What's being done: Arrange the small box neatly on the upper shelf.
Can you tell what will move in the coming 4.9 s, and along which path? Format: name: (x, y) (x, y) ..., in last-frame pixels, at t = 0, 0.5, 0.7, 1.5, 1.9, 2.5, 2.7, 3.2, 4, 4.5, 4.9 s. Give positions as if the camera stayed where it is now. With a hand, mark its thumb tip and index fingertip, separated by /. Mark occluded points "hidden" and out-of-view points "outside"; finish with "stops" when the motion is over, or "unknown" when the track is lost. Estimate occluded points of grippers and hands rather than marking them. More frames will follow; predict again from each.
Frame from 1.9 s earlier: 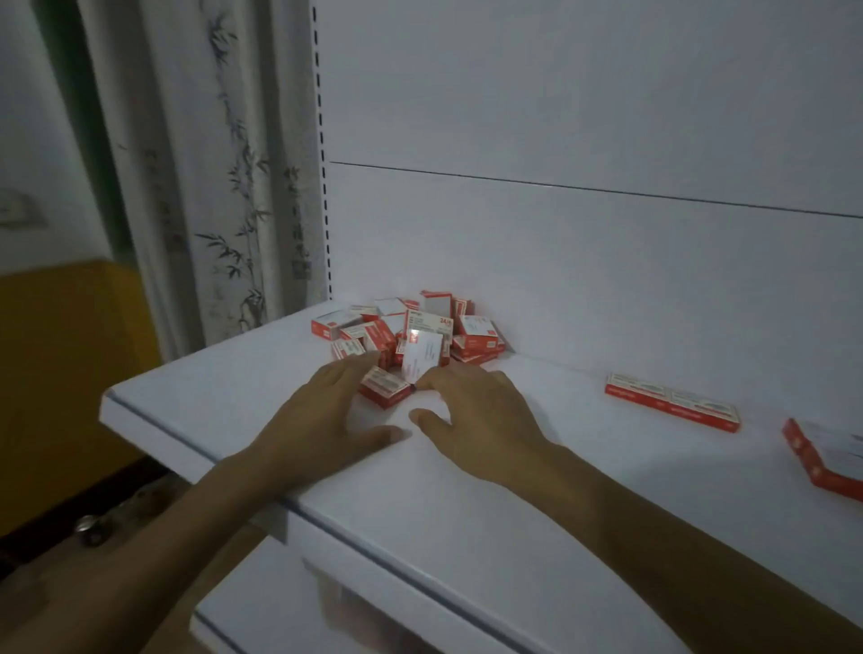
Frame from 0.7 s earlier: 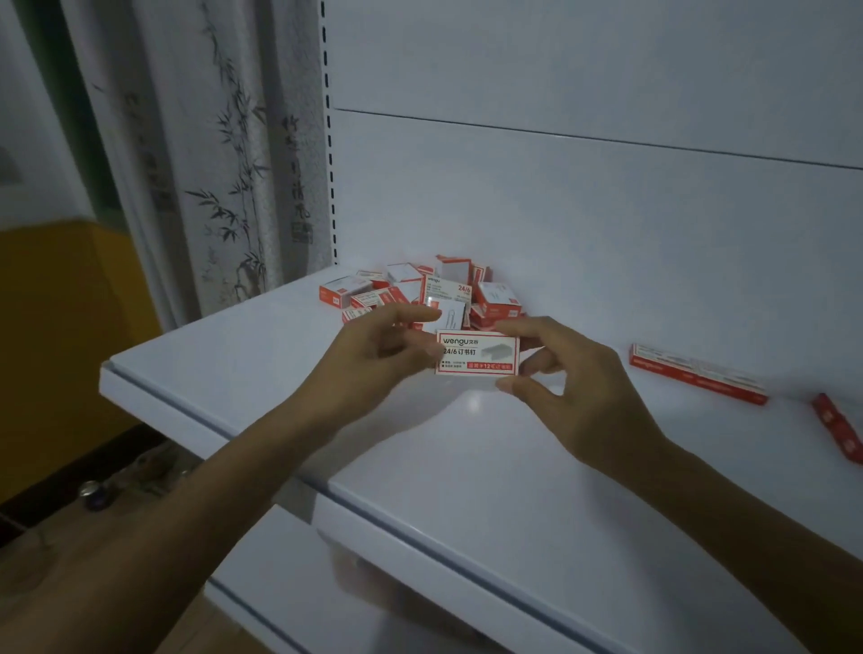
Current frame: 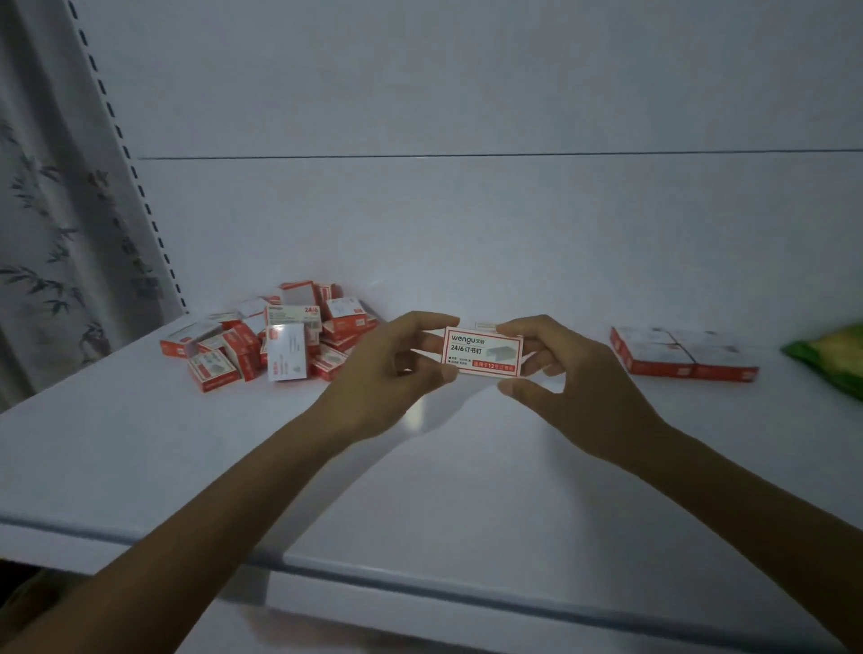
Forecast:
red and white staple box: (483, 352) (543, 336) (543, 355) (549, 345) (548, 343) (502, 352) stops
white paper clip box with red sides: (286, 352) (286, 352) (286, 352) (286, 352) (286, 352) (286, 352) (285, 351) (285, 349) (238, 350) (248, 358) (370, 317)
left hand: (454, 365)/(463, 323) (526, 337)/(511, 294) (526, 356)/(514, 314) (528, 372)/(528, 349) (528, 372)/(532, 345) (469, 354)/(469, 317) (358, 368)/(364, 330) (263, 396)/(268, 353) (244, 370)/(243, 320) (238, 367)/(230, 313) (359, 318)/(360, 268)
right hand: (493, 384)/(495, 329) (545, 354)/(552, 322) (549, 367)/(552, 330) (551, 365)/(546, 347) (548, 365)/(545, 344) (479, 306)/(483, 294) (379, 323)/(385, 310) (259, 366)/(298, 327) (198, 367)/(248, 321) (271, 368)/(275, 312) (355, 342)/(377, 273)

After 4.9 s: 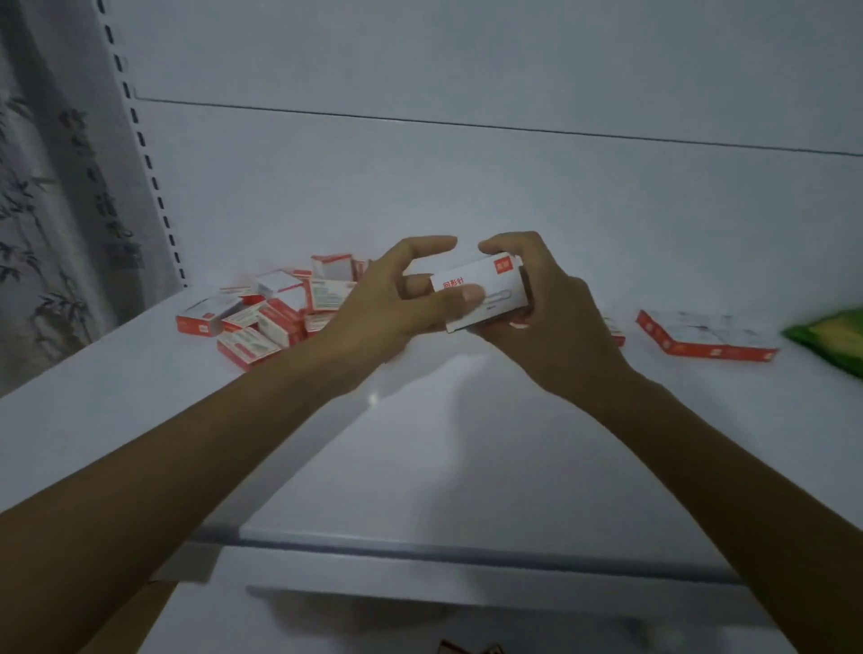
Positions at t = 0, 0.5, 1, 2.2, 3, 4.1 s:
white paper clip box with red sides: (480, 291) (752, 338) (736, 349) (720, 358) stops
left hand: (477, 292)/(462, 240) (753, 358)/(735, 319) (745, 364)/(719, 328) (720, 372)/(700, 345) (681, 357)/(684, 305) (280, 326)/(295, 296)
right hand: (458, 318)/(484, 245) (748, 371)/(740, 332) (760, 371)/(755, 341) (765, 353)/(737, 334) (733, 318)/(712, 298) (290, 348)/(321, 331)

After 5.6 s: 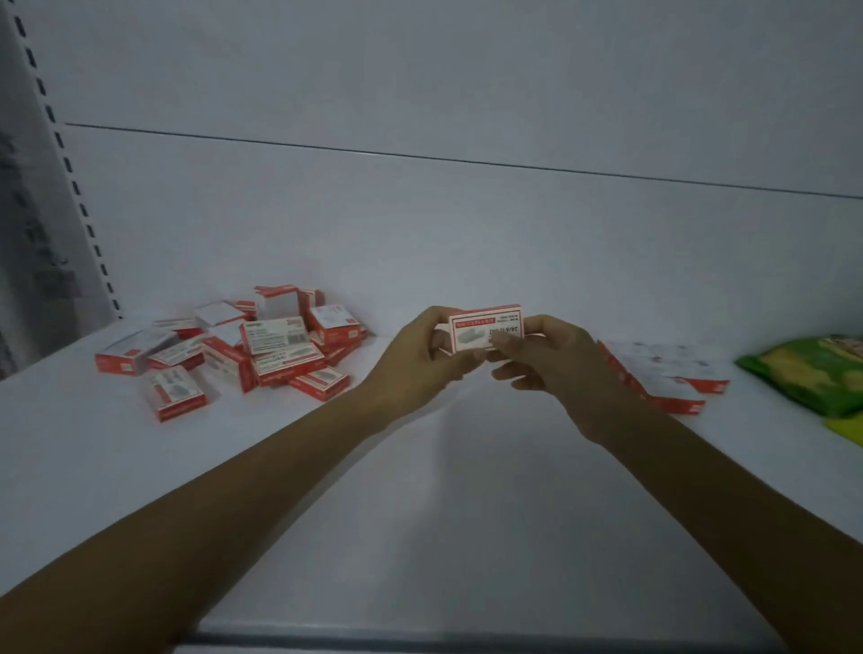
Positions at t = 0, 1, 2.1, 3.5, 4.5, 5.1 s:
red and white staple box: (487, 329) (482, 366) (500, 358) stops
red and white staple box: (173, 391) (173, 391) hidden (191, 392) (160, 369) (378, 374)
left hand: (484, 348)/(475, 319) (509, 383)/(481, 323) (528, 395)/(516, 360) (142, 394)/(174, 380) (122, 364)/(110, 349) (366, 399)/(363, 335)
right hand: (495, 333)/(494, 330) (485, 359)/(485, 323) (554, 372)/(550, 352) (159, 409)/(189, 371) (151, 404)/(183, 318) (373, 401)/(388, 340)

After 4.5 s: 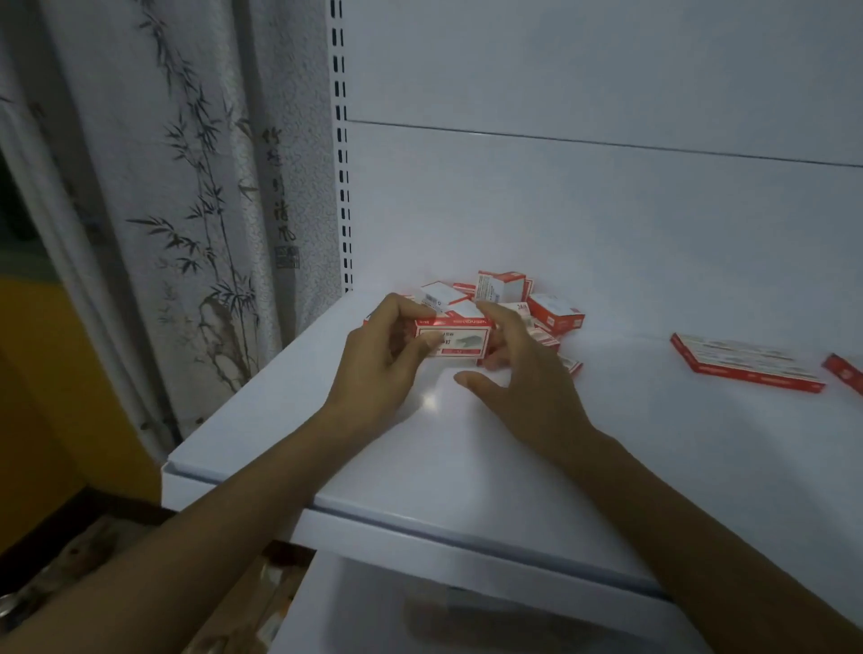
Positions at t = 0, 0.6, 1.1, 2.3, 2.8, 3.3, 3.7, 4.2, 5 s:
red and white staple box: (452, 340) (673, 368) (774, 405) (737, 382) stops
red and white staple box: (542, 338) (542, 338) (542, 338) (542, 338) (542, 338) (542, 338) (542, 338) (517, 349) (550, 351)
left hand: (435, 333)/(435, 320) (664, 389)/(656, 328) (770, 419)/(767, 372) (745, 395)/(727, 369) (747, 387)/(732, 370) (729, 377)/(705, 343) (559, 362)/(535, 332) (521, 374)/(511, 334) (536, 322)/(525, 316)
right hand: (451, 369)/(476, 297) (671, 392)/(680, 335) (850, 420)/(847, 367) (790, 385)/(784, 369) (794, 388)/(782, 367) (781, 378)/(766, 355) (619, 383)/(607, 352) (525, 368)/(524, 330) (523, 356)/(548, 332)

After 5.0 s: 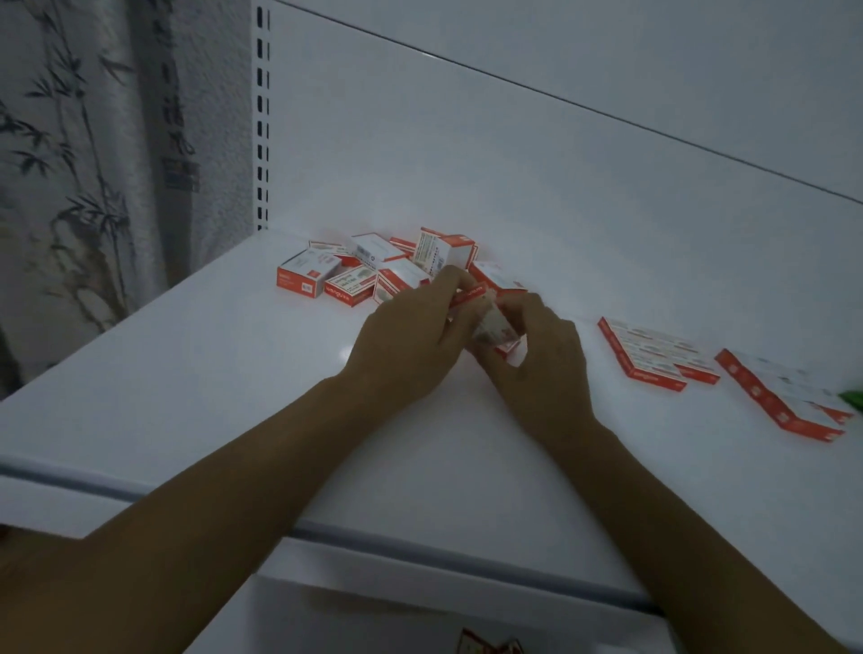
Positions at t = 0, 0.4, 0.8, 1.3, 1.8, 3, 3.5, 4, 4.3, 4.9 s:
red and white staple box: (494, 328) (487, 318) (533, 335) (790, 385) (723, 398) (717, 386) stops
left hand: (485, 295)/(472, 286) (499, 320)/(491, 289) (521, 375)/(532, 329) (728, 418)/(725, 351) (700, 402)/(677, 378) (704, 406)/(681, 381) (663, 399)/(650, 354) (485, 359)/(482, 326) (475, 355)/(481, 299) (481, 363)/(491, 326)
right hand: (465, 331)/(492, 306) (478, 325)/(495, 301) (528, 350)/(542, 287) (784, 410)/(812, 373) (736, 408)/(724, 377) (713, 408)/(708, 373) (644, 387)/(653, 344) (485, 354)/(502, 334) (499, 366)/(515, 337) (500, 365)/(508, 355)

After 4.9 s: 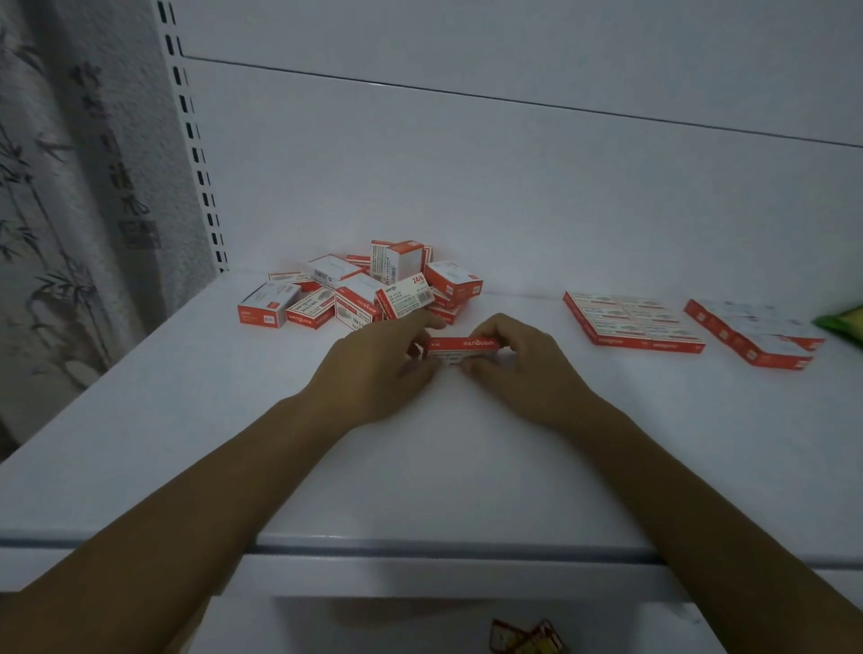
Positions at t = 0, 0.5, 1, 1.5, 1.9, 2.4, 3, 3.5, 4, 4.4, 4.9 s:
red and white staple box: (461, 349) (442, 360) (571, 351) (684, 348) (634, 353) (634, 364) (627, 351) (636, 351) stops
left hand: (441, 359)/(447, 322) (455, 381)/(447, 334) (601, 379)/(579, 315) (716, 373)/(683, 327) (655, 375)/(641, 329) (650, 376)/(621, 346) (641, 361)/(615, 330) (651, 366)/(618, 322) (615, 364)/(581, 319) (417, 357)/(402, 318) (307, 389)/(304, 333)
right hand: (462, 357)/(469, 346) (444, 349)/(442, 344) (588, 346)/(591, 344) (708, 338)/(720, 337) (653, 346)/(655, 339) (651, 357)/(654, 334) (653, 360)/(653, 326) (669, 343)/(670, 321) (640, 354)/(639, 325) (452, 357)/(440, 333) (363, 321)/(357, 294)

